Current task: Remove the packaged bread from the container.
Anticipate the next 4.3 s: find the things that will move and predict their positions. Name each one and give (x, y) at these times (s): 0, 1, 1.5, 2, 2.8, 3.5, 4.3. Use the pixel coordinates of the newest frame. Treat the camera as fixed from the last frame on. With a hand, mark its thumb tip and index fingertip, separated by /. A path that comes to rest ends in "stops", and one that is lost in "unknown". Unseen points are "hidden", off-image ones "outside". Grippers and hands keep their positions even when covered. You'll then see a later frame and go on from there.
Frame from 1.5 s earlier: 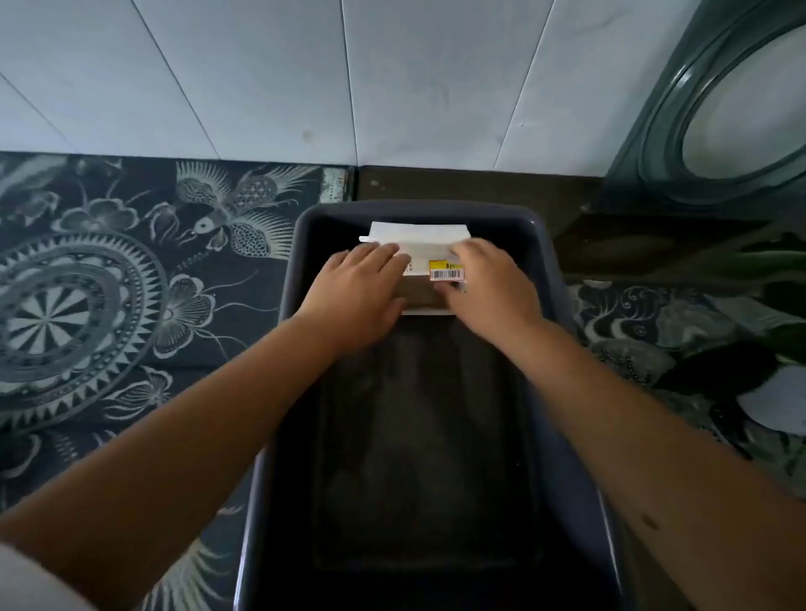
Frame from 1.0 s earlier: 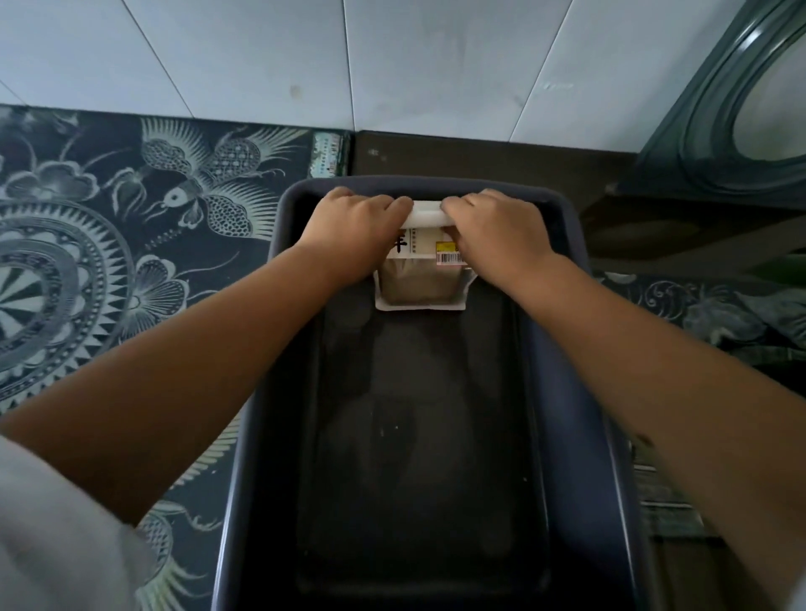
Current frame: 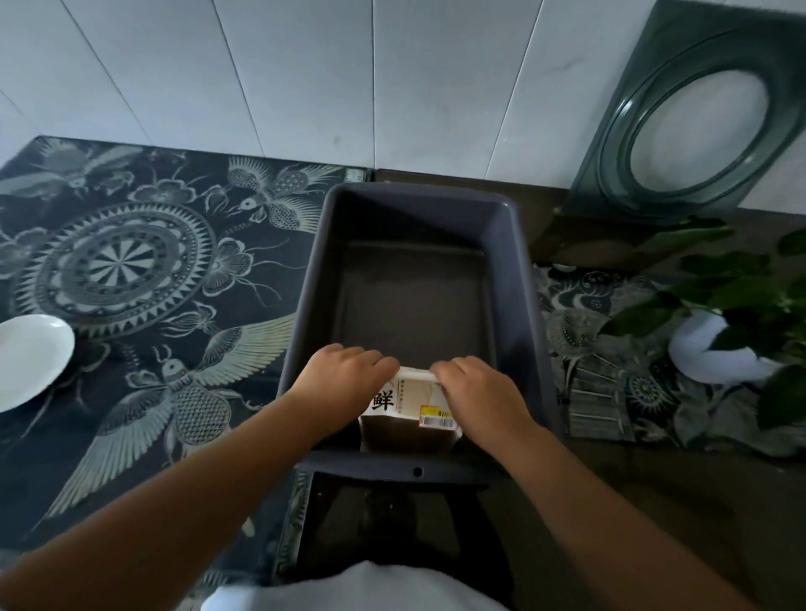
white paper bread bag: (411, 408) (411, 425) (411, 425) (411, 430) (427, 433) (413, 420) (414, 403)
left hand: (368, 388)/(384, 371) (353, 415)/(381, 386) (357, 432)/(379, 415) (361, 421)/(386, 397) (408, 448)/(403, 431) (375, 426)/(402, 418) (358, 430)/(359, 415)
right hand: (439, 401)/(437, 379) (440, 399)/(440, 400) (447, 426)/(445, 409) (444, 417)/(440, 409) (445, 422)/(460, 451) (425, 392)/(434, 396) (477, 412)/(459, 402)

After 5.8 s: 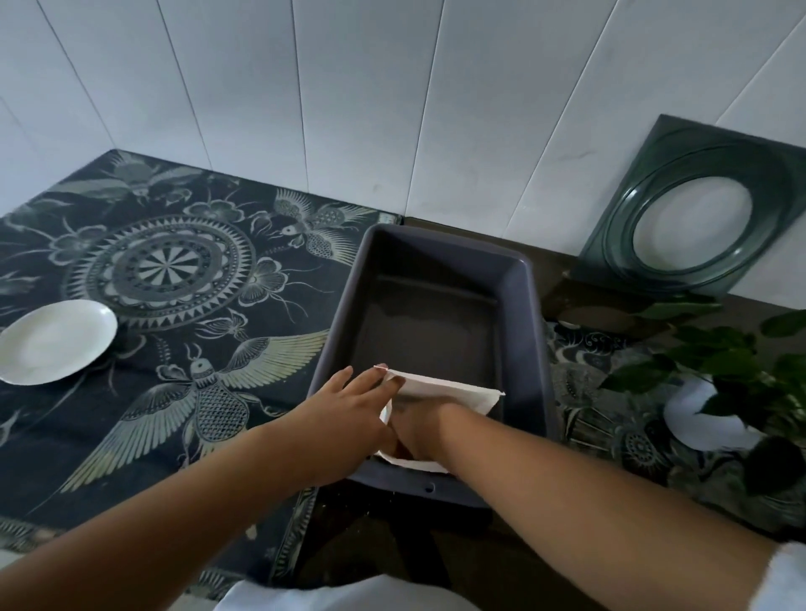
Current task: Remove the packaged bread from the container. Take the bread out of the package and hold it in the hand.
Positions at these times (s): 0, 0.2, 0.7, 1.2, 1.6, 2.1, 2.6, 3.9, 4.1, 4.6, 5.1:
white paper bread bag: (435, 409) (436, 407) (438, 407) (448, 420) (440, 442) (448, 466) hidden hidden hidden hidden hidden
stack of bread slices: hidden hidden hidden hidden (466, 376) (494, 379) (462, 432) outside outside outside outside
left hand: (370, 441)/(411, 443) (371, 434)/(418, 432) (412, 413)/(425, 390) (424, 434)/(441, 372) (439, 413)/(414, 312) (481, 372)/(478, 337) (459, 413)/(451, 395) outside outside outside outside
right hand: (400, 438)/(400, 423) (401, 430)/(400, 395) (399, 409)/(399, 413) (410, 427)/(412, 409) (479, 375)/(478, 353) (506, 362)/(524, 267) (486, 425)/(483, 404) outside outside outside outside

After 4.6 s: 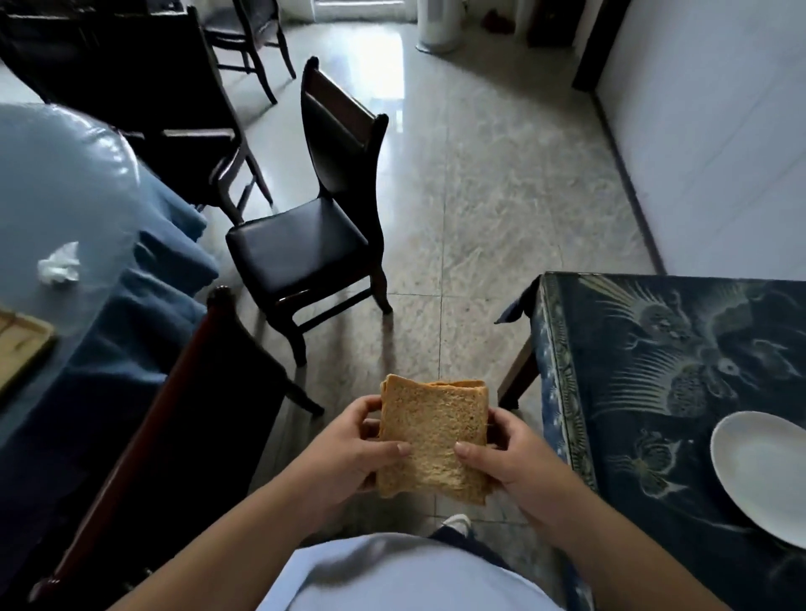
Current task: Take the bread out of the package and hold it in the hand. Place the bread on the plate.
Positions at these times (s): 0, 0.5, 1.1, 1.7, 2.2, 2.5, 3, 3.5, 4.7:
stack of bread slices: (433, 437) (587, 372) (717, 420) (801, 464) outside outside outside outside (802, 471)
left hand: (413, 450)/(403, 404) (566, 353)/(579, 339) (724, 386)/(740, 393) (798, 427)/outside outside outside (802, 461)/outside (801, 457)/outside (758, 444)/(779, 447)
right hand: (451, 448)/(461, 415) (594, 388)/(615, 378) (711, 435)/(744, 451) outside outside outside (805, 479)/outside (798, 474)/outside (764, 472)/(790, 500)

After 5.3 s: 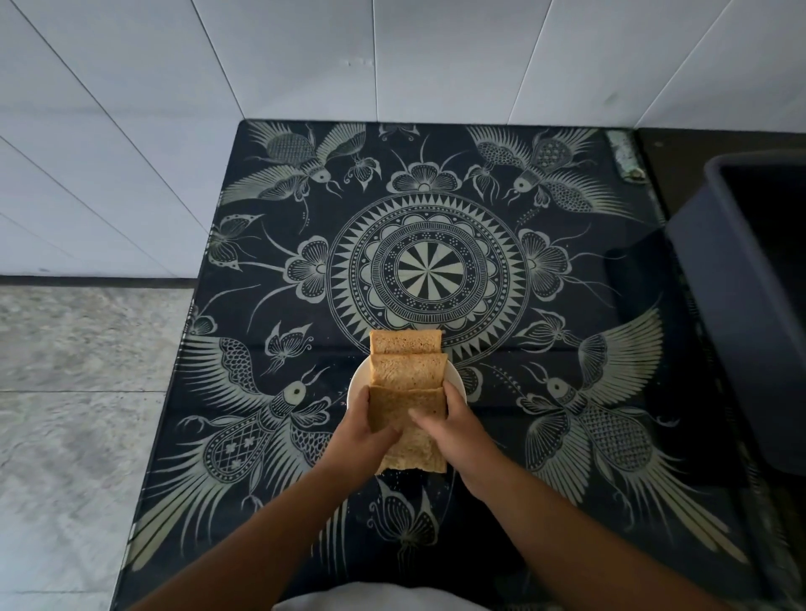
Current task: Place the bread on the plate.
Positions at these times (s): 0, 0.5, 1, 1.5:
left hand: (407, 423)/(398, 388) (397, 428)/(391, 396) (401, 425)/(391, 408) (392, 437)/(383, 415)
right hand: (407, 406)/(423, 375) (403, 419)/(423, 387) (409, 418)/(432, 395) (410, 426)/(435, 397)

